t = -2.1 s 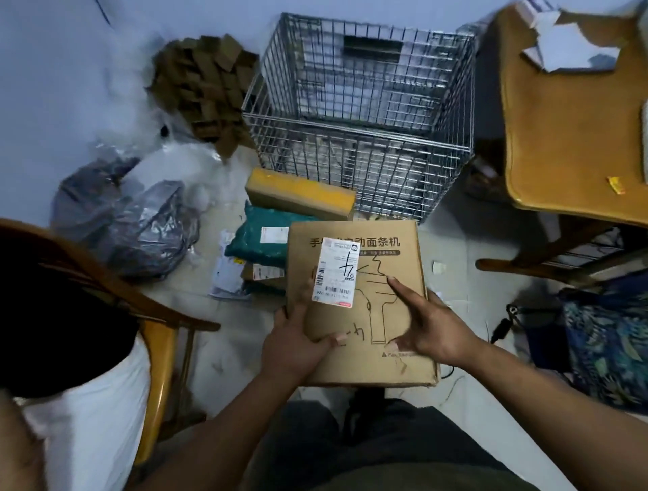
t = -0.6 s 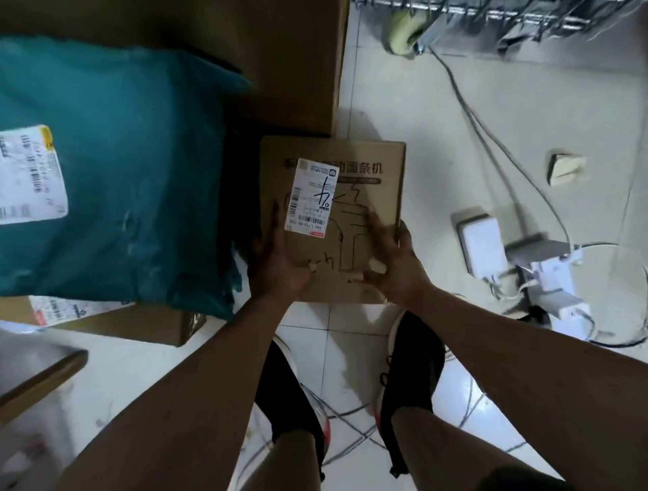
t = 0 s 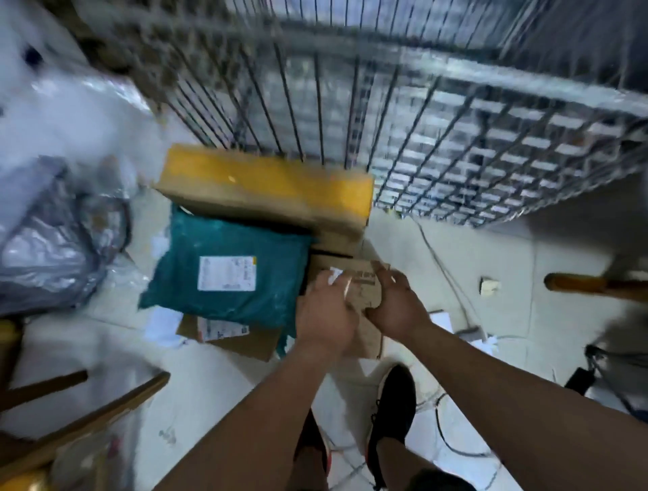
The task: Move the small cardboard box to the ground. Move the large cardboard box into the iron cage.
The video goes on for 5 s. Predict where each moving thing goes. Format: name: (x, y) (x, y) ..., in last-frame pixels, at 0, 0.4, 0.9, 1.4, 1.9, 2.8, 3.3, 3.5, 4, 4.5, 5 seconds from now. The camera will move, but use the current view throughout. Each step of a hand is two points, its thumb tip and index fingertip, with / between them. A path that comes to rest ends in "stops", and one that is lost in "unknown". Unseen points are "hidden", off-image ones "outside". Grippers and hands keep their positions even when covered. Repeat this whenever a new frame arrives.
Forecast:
large cardboard box with yellow tape: (268, 192) (268, 192) (268, 192) (268, 192) (263, 182) (281, 198) (262, 204) (251, 212) (222, 241) (216, 272) (204, 267)
left hand: (348, 303)/(350, 275) (215, 251)/(210, 185) unknown
right hand: (364, 306)/(373, 265) (373, 253)/(400, 133) (501, 358)/(505, 107) (268, 216)/(314, 102) (276, 182)/(299, 140) (310, 208)/(346, 165) (318, 162)/(376, 151) (316, 165)/(377, 157) (330, 246)/(342, 252) (275, 318)/(350, 287) (213, 339)/(299, 218)

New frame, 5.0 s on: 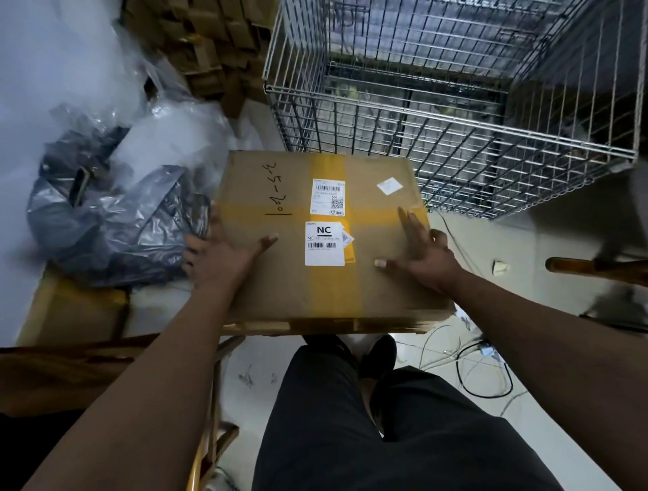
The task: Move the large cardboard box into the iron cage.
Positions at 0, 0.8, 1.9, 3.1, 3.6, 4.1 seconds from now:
large cardboard box with yellow tape: (326, 240) (268, 226) (493, 17) (432, 160) (434, 161) (448, 171)
left hand: (276, 233)/(212, 202) (189, 250)/(115, 210) outside (413, 144)/(409, 109) (420, 136)/(418, 107) (432, 74)/(426, 37)
right hand: (378, 261)/(409, 208) (333, 249)/(366, 171) outside (488, 162)/(507, 128) (473, 145)/(487, 119) (436, 88)/(448, 57)

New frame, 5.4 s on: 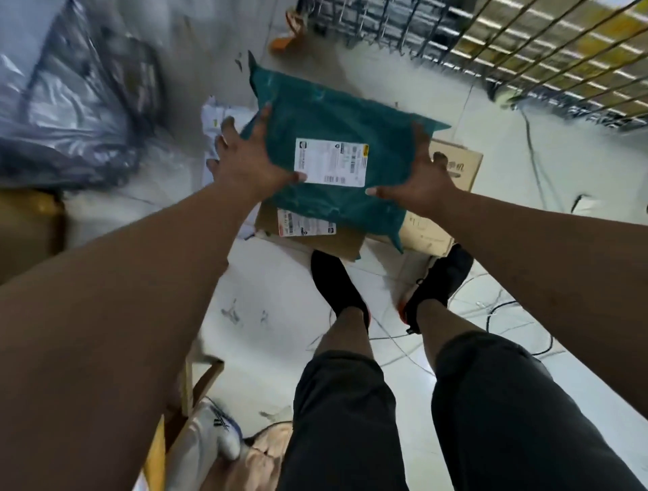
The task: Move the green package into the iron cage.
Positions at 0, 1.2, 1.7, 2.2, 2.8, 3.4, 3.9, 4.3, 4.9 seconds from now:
green plastic package: (332, 157) (325, 172) (329, 172) (329, 167) (280, 70) hidden hidden hidden outside
left hand: (305, 178)/(265, 105) (301, 187)/(251, 131) (321, 176)/(296, 99) (320, 203)/(293, 116) (276, 145)/outside unknown
right hand: (370, 191)/(422, 121) (348, 162)/(364, 84) (328, 192)/(392, 137) (324, 200)/(378, 126) (309, 158)/outside unknown

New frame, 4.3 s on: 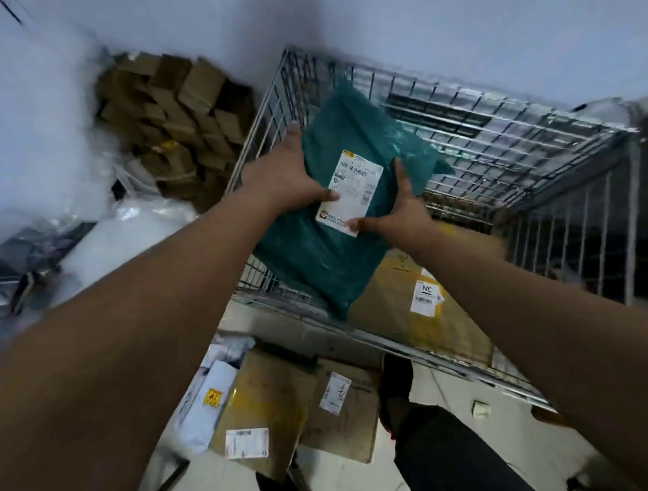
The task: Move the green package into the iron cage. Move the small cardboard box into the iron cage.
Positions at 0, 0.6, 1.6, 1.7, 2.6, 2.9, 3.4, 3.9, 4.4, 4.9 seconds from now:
green plastic package: (339, 197) (319, 250) (331, 278) (329, 278) (317, 280) stops
left hand: (342, 195)/(297, 121) (332, 237)/(330, 203) (337, 259)/(342, 240) (337, 259)/(340, 239) (315, 264)/(309, 237) (294, 294)/(315, 250) (292, 272)/(310, 228) (259, 366)/(271, 323) (223, 478)/(221, 432) (250, 442)/(230, 392)
right hand: (346, 223)/(403, 157) (309, 265)/(361, 259) (344, 269)/(378, 257) (338, 270)/(371, 253) (347, 273)/(351, 256) (346, 287)/(340, 257) (328, 277)/(328, 243) (281, 348)/(282, 320) (285, 488)/(298, 437) (275, 454)/(296, 404)

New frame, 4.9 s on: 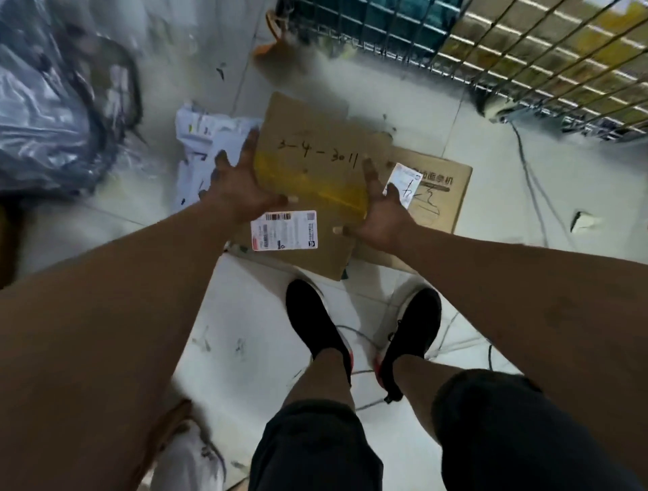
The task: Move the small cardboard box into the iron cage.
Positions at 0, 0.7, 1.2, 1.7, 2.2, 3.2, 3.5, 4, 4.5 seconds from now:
small cardboard box with yellow tape: (309, 187) (303, 161) outside hidden hidden outside outside outside outside
left hand: (299, 201)/(255, 129) (290, 178)/(233, 88) unknown
right hand: (336, 231)/(371, 157) (315, 198)/(374, 103) unknown

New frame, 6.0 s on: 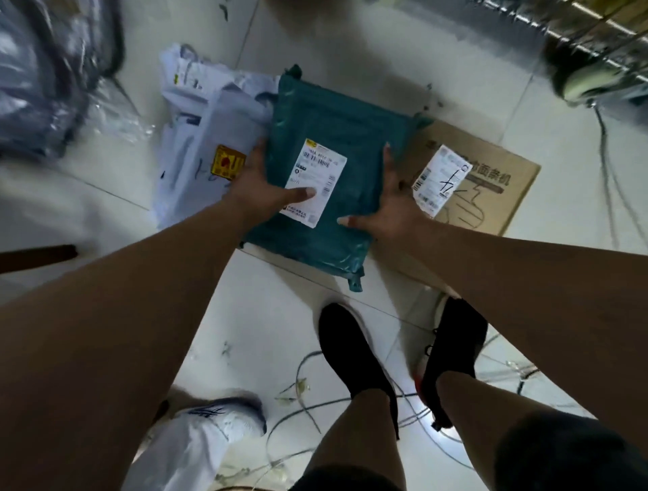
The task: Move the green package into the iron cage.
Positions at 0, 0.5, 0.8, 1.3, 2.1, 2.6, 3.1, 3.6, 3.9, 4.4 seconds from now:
green plastic package: (326, 177) (326, 177) (310, 178) (307, 181) hidden hidden hidden hidden hidden outside
left hand: (312, 190)/(265, 137) (308, 195)/(258, 157) (305, 224)/(240, 211) (342, 222)/(250, 201) unknown
right hand: (340, 218)/(392, 142) (333, 202)/(383, 116) (332, 201)/(362, 99) (338, 183)/(312, 85) unknown

